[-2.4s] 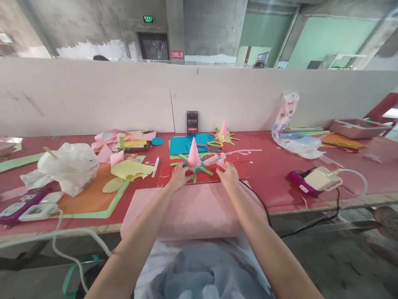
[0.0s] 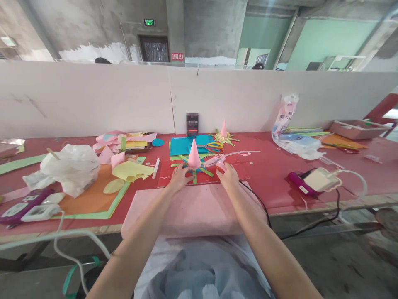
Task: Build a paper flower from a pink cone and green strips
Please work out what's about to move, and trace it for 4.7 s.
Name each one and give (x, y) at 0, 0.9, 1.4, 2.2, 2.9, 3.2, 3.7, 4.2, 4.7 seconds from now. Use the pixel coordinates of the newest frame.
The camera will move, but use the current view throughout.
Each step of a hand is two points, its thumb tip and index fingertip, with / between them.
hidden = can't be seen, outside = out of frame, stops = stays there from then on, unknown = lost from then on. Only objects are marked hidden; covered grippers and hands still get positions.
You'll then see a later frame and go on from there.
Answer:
left hand: (193, 177)/(193, 171) (197, 179)/(194, 171) (194, 178)/(195, 170) (183, 172)/(189, 167) (184, 168)/(189, 165) (184, 169)/(186, 166) (185, 169)/(186, 164) (192, 175)/(196, 171) (197, 175)/(195, 168)

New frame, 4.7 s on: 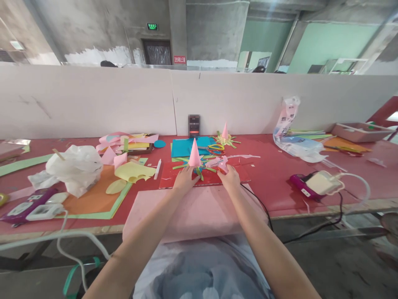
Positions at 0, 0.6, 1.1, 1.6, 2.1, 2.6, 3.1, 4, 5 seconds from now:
left hand: (198, 176)/(196, 169) (199, 176)/(201, 177) (200, 178)/(200, 179) (197, 176)/(196, 180) (199, 183)/(200, 184) stops

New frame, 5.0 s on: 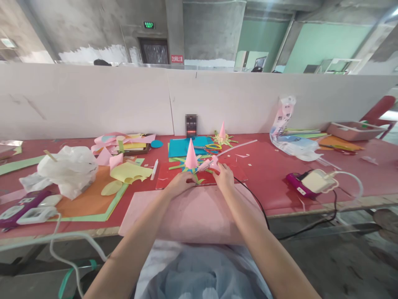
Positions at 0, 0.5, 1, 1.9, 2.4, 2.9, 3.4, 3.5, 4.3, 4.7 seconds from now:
pink hot glue gun: (210, 163) (210, 162) (218, 160) stops
left hand: (196, 183)/(197, 184) (196, 183)/(197, 184) (196, 182)/(196, 182) (194, 178)/(191, 178) (194, 178)/(193, 177) (195, 179)/(193, 178) (195, 180)/(192, 178) (195, 180)/(192, 177) (196, 180)/(196, 178) (196, 180)/(197, 176)
right hand: (215, 171)/(216, 163) (214, 171)/(217, 164) (217, 168)/(223, 162) (219, 167)/(225, 162) (219, 167)/(224, 163) stops

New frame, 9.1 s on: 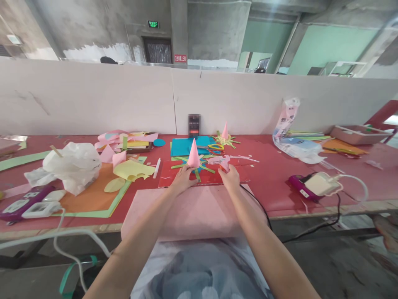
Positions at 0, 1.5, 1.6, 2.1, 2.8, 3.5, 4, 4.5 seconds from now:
left hand: (198, 180)/(197, 170) (198, 180)/(198, 170) (198, 181)/(199, 172) (198, 181)/(197, 172) (187, 170)/(188, 166) (180, 171)/(185, 166) (188, 171)/(190, 164) (199, 184)/(196, 170)

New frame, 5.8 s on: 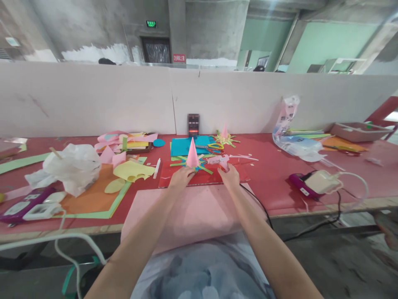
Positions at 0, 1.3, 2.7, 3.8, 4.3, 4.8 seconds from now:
left hand: (193, 173)/(196, 172) (190, 167)/(192, 167) (188, 168)/(189, 163) (190, 167)/(193, 162) (187, 167)/(182, 160) (189, 169)/(189, 160)

